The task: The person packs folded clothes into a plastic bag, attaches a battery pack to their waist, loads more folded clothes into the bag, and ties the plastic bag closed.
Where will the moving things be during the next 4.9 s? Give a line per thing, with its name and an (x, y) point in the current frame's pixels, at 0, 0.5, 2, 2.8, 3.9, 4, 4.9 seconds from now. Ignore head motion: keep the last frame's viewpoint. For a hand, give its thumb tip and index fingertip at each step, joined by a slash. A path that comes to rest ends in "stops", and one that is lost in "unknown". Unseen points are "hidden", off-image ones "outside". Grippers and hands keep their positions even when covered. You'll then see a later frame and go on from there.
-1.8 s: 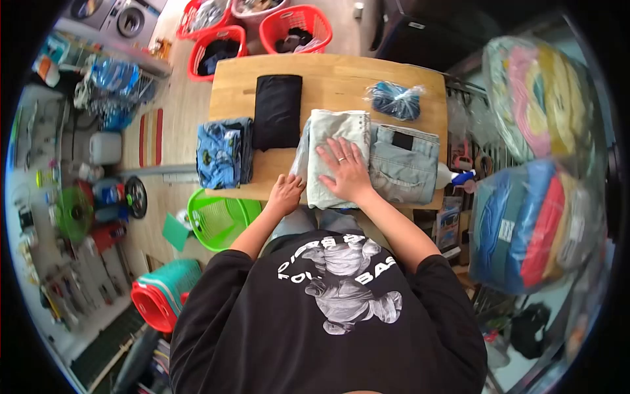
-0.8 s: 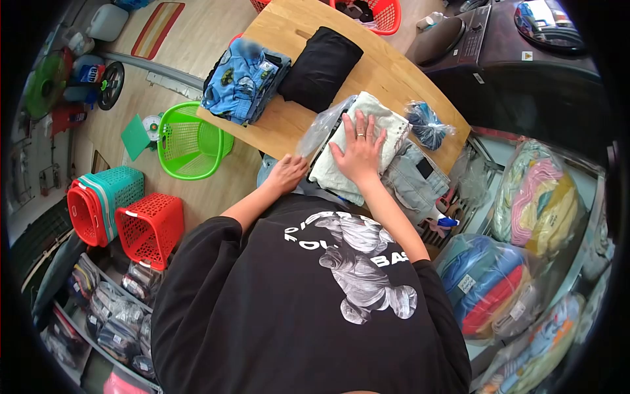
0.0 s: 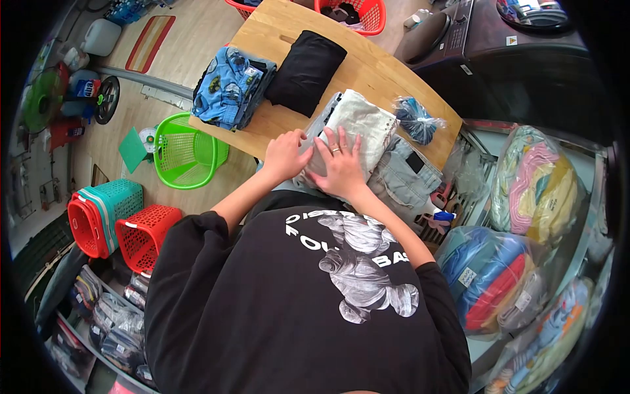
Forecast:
large clear plastic bag: (315, 138) (317, 138) (333, 141) (366, 130) (351, 128) (346, 123) (332, 115)
left hand: (309, 147)/(303, 142) (310, 129)/(309, 126) (366, 78)/(351, 86) (364, 152)/(356, 143) (400, 190)/(420, 168) (399, 188)/(418, 167) (393, 184)/(412, 161)
right hand: (310, 176)/(318, 138) (312, 178)/(317, 141) (333, 131)/(350, 101) (335, 166)/(347, 139) (406, 191)/(400, 185) (407, 186)/(402, 183) (392, 176)/(390, 172)

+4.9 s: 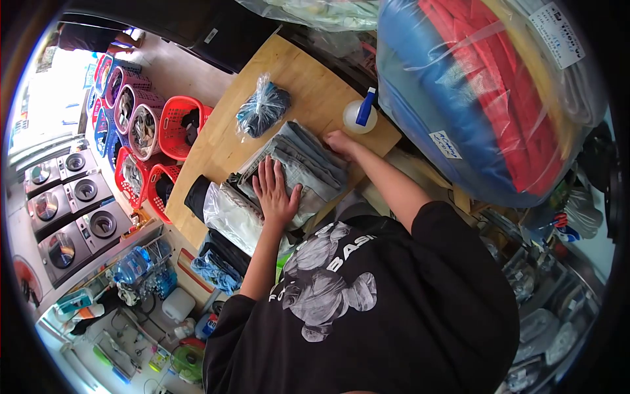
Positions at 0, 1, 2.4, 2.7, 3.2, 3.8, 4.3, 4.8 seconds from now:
large clear plastic bag: (239, 215) (243, 214) (245, 213) (247, 213) (247, 213) (247, 215) (255, 210) (259, 204)
left hand: (299, 184)/(275, 160) (336, 151)/(330, 139) (329, 162)/(324, 163) (331, 164)/(321, 164) (332, 162)/(322, 163) (330, 164)/(326, 166) (329, 163)/(327, 163) (334, 154)/(336, 146)
right hand: (323, 145)/(320, 144) (323, 132)/(322, 131) (343, 159)/(338, 157) (348, 164)/(338, 160) (351, 167)/(348, 164) (321, 146)/(320, 140) (315, 136)/(309, 134) (312, 136)/(287, 127)

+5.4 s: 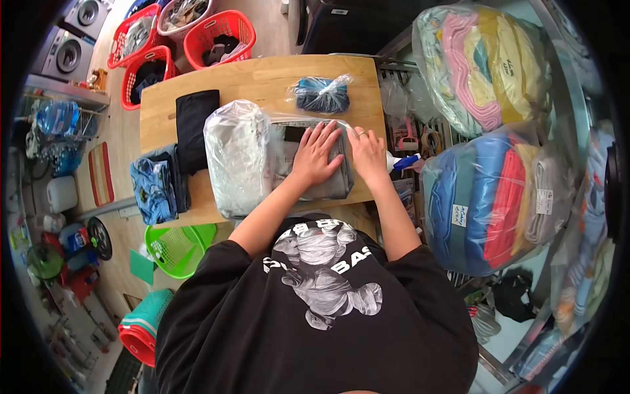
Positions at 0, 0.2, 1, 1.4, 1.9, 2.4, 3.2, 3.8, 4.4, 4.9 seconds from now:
large clear plastic bag: (266, 160) (275, 158) (279, 156) (283, 153) (272, 152) (277, 163) (270, 173) (272, 148) (253, 157) (273, 171)
left hand: (341, 158)/(338, 129) (341, 156)/(338, 129) (340, 159)/(336, 129) (339, 156)/(336, 127) (339, 152)/(332, 124) (201, 169)/(198, 154) (145, 208)/(154, 178) (158, 183)/(167, 172) (164, 204)/(170, 198) (144, 197)/(151, 183)
right hand: (357, 148)/(351, 129) (358, 173)/(358, 166) (351, 146)/(353, 142) (373, 135)/(374, 128) (374, 165)/(355, 141) (338, 194)/(338, 168) (418, 177)/(435, 155) (228, 140)/(227, 127) (234, 150)/(228, 132) (387, 171)/(398, 124)

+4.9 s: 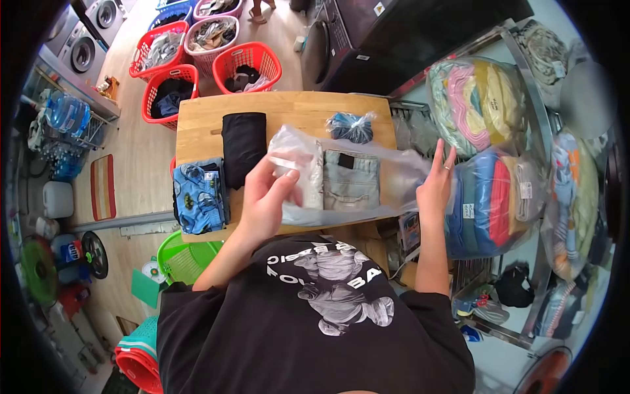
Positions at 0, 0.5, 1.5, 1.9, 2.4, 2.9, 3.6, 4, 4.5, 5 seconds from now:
large clear plastic bag: (345, 179) (342, 185) (365, 185) stops
small black device with cable: hidden hidden hidden hidden hidden hidden (430, 277) (423, 273) (449, 290) (450, 298)
left hand: (295, 172)/(301, 162) (273, 200)/(255, 202) (404, 275)/(401, 273) (398, 256)/(394, 255) (420, 262)/(417, 260) (405, 237)/(402, 235) (410, 261)/(410, 256) (417, 266)/(417, 261) (410, 269)/(411, 269) (422, 273)/(431, 273)
right hand: (429, 176)/(437, 145) (426, 249)/(423, 246) (417, 303)/(416, 297) (421, 292)/(423, 281) (420, 295)/(421, 294) (413, 258)/(416, 250) (429, 302)/(429, 297) (427, 292)/(420, 273) (444, 302)/(446, 281) (446, 311)/(446, 290)

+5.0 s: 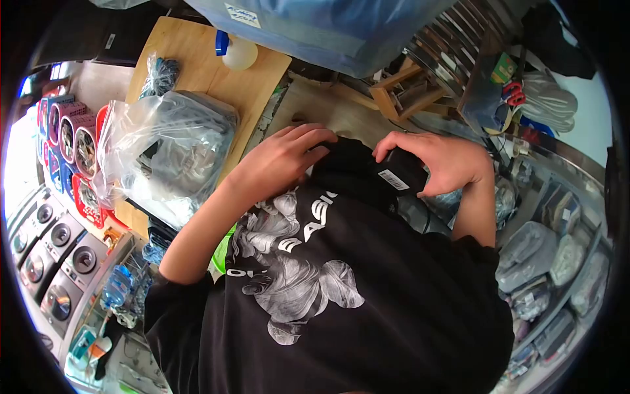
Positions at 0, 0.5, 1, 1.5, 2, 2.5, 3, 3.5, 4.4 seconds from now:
dark gray power bank with barcode: hidden (283, 171) (277, 168) (269, 174) (273, 161) (263, 142) (277, 147) stops
small black device with cable: (403, 172) (390, 173) (387, 172) (379, 170) stops
left hand: (305, 169)/(323, 153) (274, 187)/(275, 156) (281, 186)/(271, 150) (250, 166)/(263, 162) (266, 141)/(288, 163) (250, 122)/(294, 143) (260, 121)/(298, 126) (256, 124)/(293, 131) (262, 123)/(300, 131)
right hand: (416, 193)/(382, 158) (408, 195)/(374, 163) (404, 192)/(368, 159) (399, 192)/(357, 158) (402, 194)/(360, 159) unknown

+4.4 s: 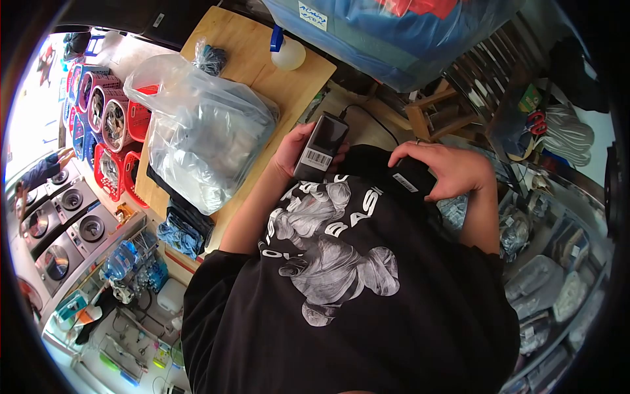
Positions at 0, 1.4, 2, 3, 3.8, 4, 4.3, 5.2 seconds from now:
dark gray power bank with barcode: (321, 148) (322, 145) (323, 148) (364, 164) (365, 165) (361, 162) (365, 165) hidden
small black device with cable: (412, 177) hidden (413, 177) (425, 189) (422, 182) (419, 183) (412, 182) (393, 165)
left hand: (309, 119)/(344, 133) (313, 119)/(344, 133) (314, 121)/(345, 135) (377, 170)/(376, 156) (374, 176)/(372, 153) (371, 170)/(369, 152) (372, 170)/(370, 152) (353, 151)/(352, 143)

